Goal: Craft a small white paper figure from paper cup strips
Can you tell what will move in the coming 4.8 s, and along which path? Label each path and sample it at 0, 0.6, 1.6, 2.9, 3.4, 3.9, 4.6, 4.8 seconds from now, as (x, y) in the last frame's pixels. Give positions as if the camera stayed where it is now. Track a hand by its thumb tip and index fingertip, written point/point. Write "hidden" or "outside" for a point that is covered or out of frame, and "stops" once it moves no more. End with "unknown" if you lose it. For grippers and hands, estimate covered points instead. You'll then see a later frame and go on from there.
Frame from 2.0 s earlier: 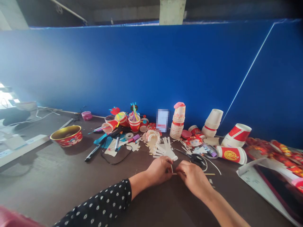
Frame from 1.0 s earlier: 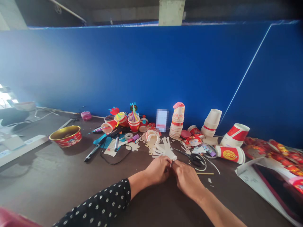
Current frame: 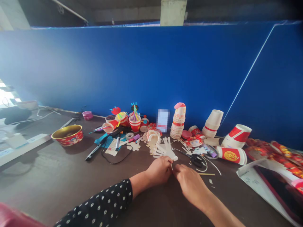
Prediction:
thin wooden stick: (203, 174) (202, 173) (200, 172) (201, 170) (200, 170) stops
left hand: (168, 172)/(172, 176) (166, 175)/(171, 174) (170, 171)/(170, 172) (169, 169)/(171, 173) (165, 172)/(170, 171) (166, 171)/(170, 172) (165, 169)/(169, 168) (166, 169)/(169, 167)
right hand: (179, 173)/(174, 177) (178, 171)/(172, 174) (178, 170)/(171, 170) (182, 175)/(173, 175) (181, 174)/(173, 175) (180, 172)/(172, 174) (178, 170)/(171, 172) (177, 168)/(171, 170)

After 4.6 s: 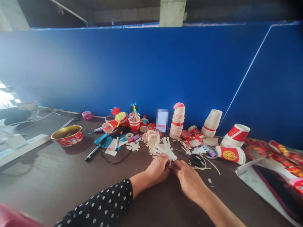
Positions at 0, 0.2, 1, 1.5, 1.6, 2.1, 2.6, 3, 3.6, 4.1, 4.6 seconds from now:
left hand: (165, 169)/(168, 168) (166, 168)/(169, 167) (168, 165)/(170, 170) (168, 165)/(169, 170) (167, 165)/(169, 170) (164, 165)/(168, 165) (168, 165)/(169, 167) (168, 163)/(169, 168) (165, 164)/(169, 165) (167, 161)/(167, 167) (167, 161)/(167, 164)
right hand: (177, 169)/(171, 172) (176, 168)/(171, 170) (183, 172)/(170, 165) (179, 170)/(171, 170) (178, 169)/(171, 170) (176, 168)/(171, 170) (176, 167)/(170, 167) (179, 169)/(169, 164) (176, 167)/(170, 166) stops

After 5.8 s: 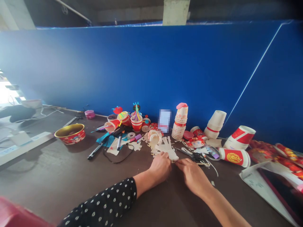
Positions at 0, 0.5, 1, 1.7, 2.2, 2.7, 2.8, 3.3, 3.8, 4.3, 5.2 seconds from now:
thin wooden stick: (202, 164) (202, 164) (202, 163) (201, 163) (204, 163) (204, 164) (204, 164) (206, 164) (210, 163) (201, 163) (201, 163)
left hand: (170, 165)/(168, 168) (171, 165)/(170, 163) stops
right hand: (182, 168)/(172, 164) (182, 167)/(173, 165) (183, 168)/(173, 166) (183, 166)/(173, 161) (181, 162)/(177, 163) (181, 161)/(177, 164) (181, 160)/(177, 165) (185, 161)/(182, 166) (185, 159)/(180, 157) (175, 159)/(170, 160) (175, 160)/(170, 160)

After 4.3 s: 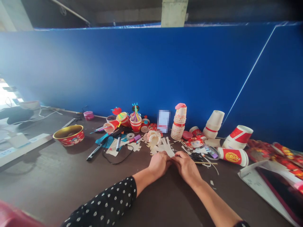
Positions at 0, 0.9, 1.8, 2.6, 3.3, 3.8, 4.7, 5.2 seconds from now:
thin wooden stick: (200, 163) (200, 163) (201, 161) (205, 169) (209, 169) (206, 170) (203, 171) (202, 171)
left hand: (171, 162)/(171, 164) (170, 162)/(171, 164) (169, 162)/(171, 164) (169, 165)/(169, 163) (172, 174)/(171, 173) (171, 173)/(170, 173) (169, 170)/(171, 172) (169, 169)/(171, 172)
right hand: (174, 159)/(170, 161) (174, 161)/(169, 160) (179, 161)/(173, 157) (179, 167)/(176, 170) (183, 166)/(182, 170) (179, 168)/(178, 172) (176, 171)/(174, 173) (176, 170)/(174, 173)

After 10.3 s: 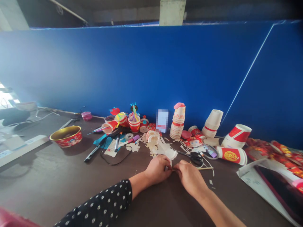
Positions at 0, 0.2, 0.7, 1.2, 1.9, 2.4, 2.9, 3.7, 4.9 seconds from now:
thin wooden stick: (202, 168) (203, 170) (206, 176) (206, 179) (205, 178) (204, 177) (203, 176) (205, 178) (204, 176)

